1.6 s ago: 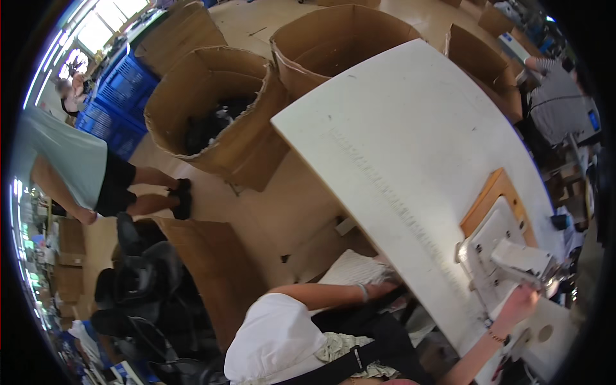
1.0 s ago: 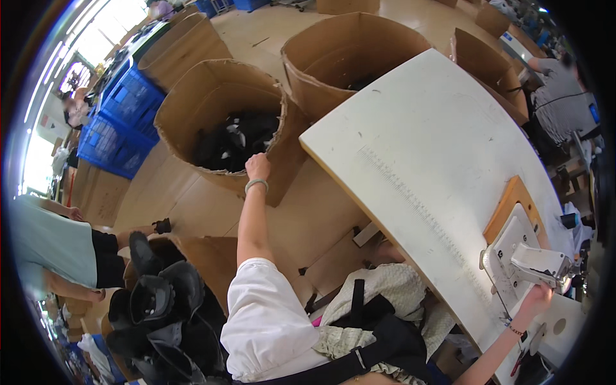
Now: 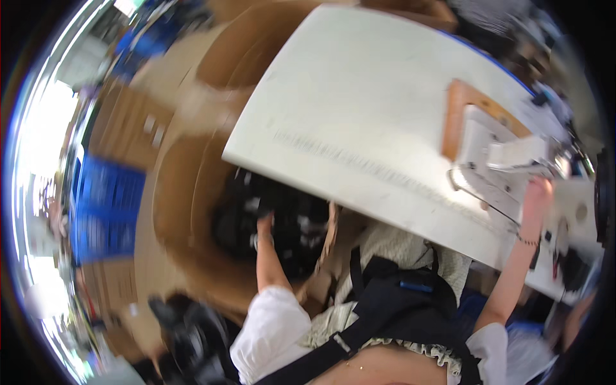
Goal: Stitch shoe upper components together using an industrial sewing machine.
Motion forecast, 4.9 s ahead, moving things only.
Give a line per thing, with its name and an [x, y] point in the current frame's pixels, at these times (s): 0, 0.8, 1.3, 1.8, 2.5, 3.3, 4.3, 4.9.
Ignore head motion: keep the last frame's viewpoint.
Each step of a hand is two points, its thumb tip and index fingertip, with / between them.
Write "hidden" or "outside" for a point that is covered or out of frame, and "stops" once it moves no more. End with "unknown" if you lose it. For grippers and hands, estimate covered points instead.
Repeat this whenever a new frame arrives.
black leather shoe upper: hidden [199, 239] [527, 205] [540, 181] [496, 137] [528, 157] stops
long black-handled screwdriver: [537, 245] [537, 245] [537, 245] [537, 230] [513, 361] [559, 304] [547, 319] [555, 306]
left hand: [274, 211]/[269, 211] [177, 234]/[171, 239] [394, 129]/[374, 106] [371, 92]/[353, 83] [350, 40]/[334, 30] [322, 114]/[307, 101] [301, 129]/[290, 112] [297, 130]/[288, 116]
right hand: [539, 178]/[540, 172] [529, 170]/[535, 143] [530, 200]/[545, 180] [528, 252]/[538, 245] [509, 371]/[512, 367] [556, 298]/[550, 298] [542, 322]/[540, 326] [550, 312]/[553, 311]

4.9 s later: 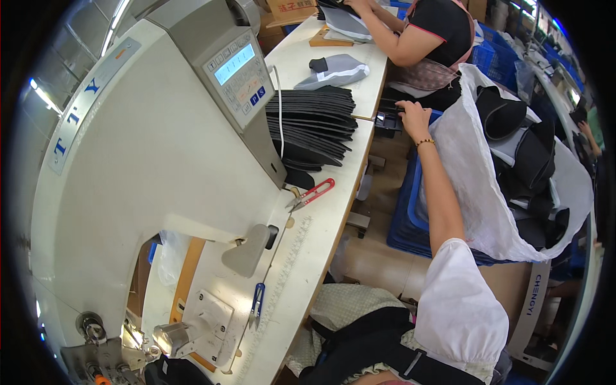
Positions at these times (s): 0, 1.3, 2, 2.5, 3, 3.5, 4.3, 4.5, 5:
small dark table drawer: [390, 117] [389, 120] [388, 121] [387, 121] [391, 125] [392, 122] [394, 119] [403, 115] hidden
right hand: [401, 115]/[399, 108] [390, 114]/[398, 97] [400, 109]/[399, 95] [394, 102]/[396, 92] [400, 111]/[399, 96] [406, 112]/[403, 95] [406, 102]/[413, 100] [413, 102]/[406, 104] [393, 91]/[378, 96]

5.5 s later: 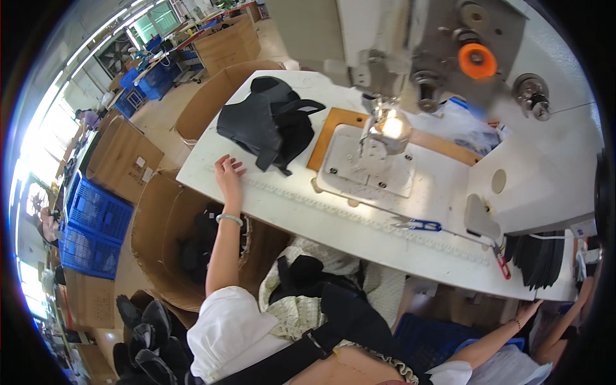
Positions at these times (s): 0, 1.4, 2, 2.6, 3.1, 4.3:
black leather shoe upper: [268, 123] [270, 117] [251, 179] [320, 253] [327, 244] [350, 112]
left hand: [226, 159]/[229, 155] [247, 118]/[255, 114] [220, 132]/[231, 130] [318, 180]/[328, 176] [339, 195]/[328, 190] [337, 76]/[340, 61]
right hand: [543, 298]/[536, 290] [297, 128]/[297, 126] [263, 163]/[262, 134] [354, 218]/[364, 233] [351, 205]/[358, 201] [417, 115]/[429, 99]

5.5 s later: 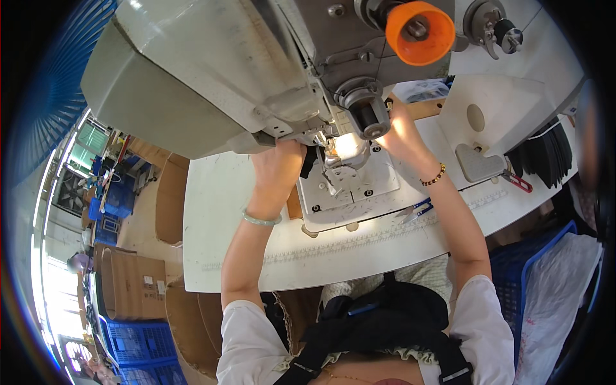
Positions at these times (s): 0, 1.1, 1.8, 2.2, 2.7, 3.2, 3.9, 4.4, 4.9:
black leather shoe upper: [308, 160] [313, 164] [313, 165] [314, 165] [313, 164] [314, 165] [329, 108] [323, 106] [318, 103]
left hand: [292, 140]/[291, 134] [296, 153]/[298, 146] [295, 155]/[295, 153] [296, 155]/[297, 149] [296, 154]/[298, 145] [294, 158]/[301, 144] [290, 123]/[278, 106] [284, 118]/[271, 100] [275, 120]/[266, 100]
right hand: [365, 126]/[358, 111] [373, 133]/[365, 109] [378, 134]/[362, 113] [376, 134]/[357, 122] [373, 131]/[357, 121] [379, 136]/[363, 121] [393, 237]/[393, 221] [430, 212]/[438, 205] [407, 204]/[408, 201]

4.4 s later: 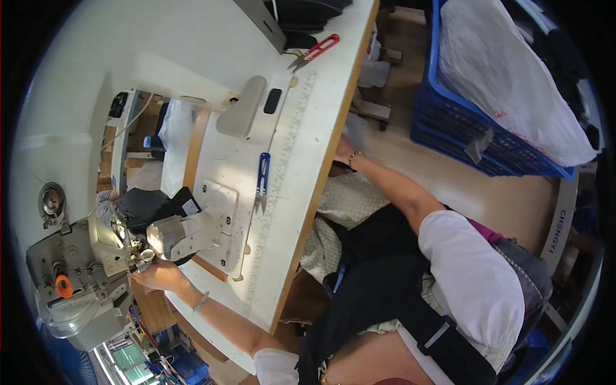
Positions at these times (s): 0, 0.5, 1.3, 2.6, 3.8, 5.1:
black leather shoe upper: [154, 214] [153, 214] [171, 225] [176, 253] [174, 257] [173, 257]
left hand: [148, 247]/[132, 250] [149, 252]/[132, 252] [162, 252]/[157, 251] [170, 253]/[168, 254] [171, 260]/[159, 249] [174, 269]/[158, 260]
right hand: [315, 149]/[317, 136] [293, 168]/[294, 163] [324, 151]/[322, 147] [159, 204]/[150, 198] [167, 213]/[157, 219] [181, 218]/[164, 243]

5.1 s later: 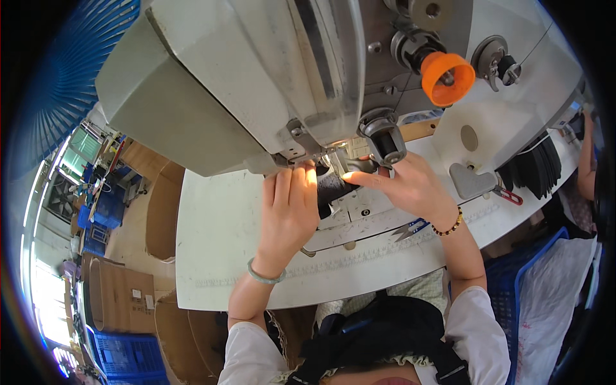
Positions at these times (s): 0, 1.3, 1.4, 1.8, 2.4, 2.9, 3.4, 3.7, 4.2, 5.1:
left hand: [301, 191]/[305, 168] [303, 202]/[310, 173] [302, 205]/[310, 174] [305, 195]/[308, 172] [303, 197]/[307, 172] [304, 195]/[308, 172] [304, 201]/[309, 172] [303, 196]/[309, 173] [304, 197]/[307, 171] [302, 186]/[312, 173]
right hand: [382, 179]/[354, 176] [385, 185]/[355, 180] [385, 186]/[355, 182] [383, 191]/[355, 181] [384, 191]/[356, 180] [380, 188]/[358, 181] [377, 183]/[358, 179] [376, 181]/[360, 180] [381, 172]/[360, 168] [382, 164]/[370, 162]

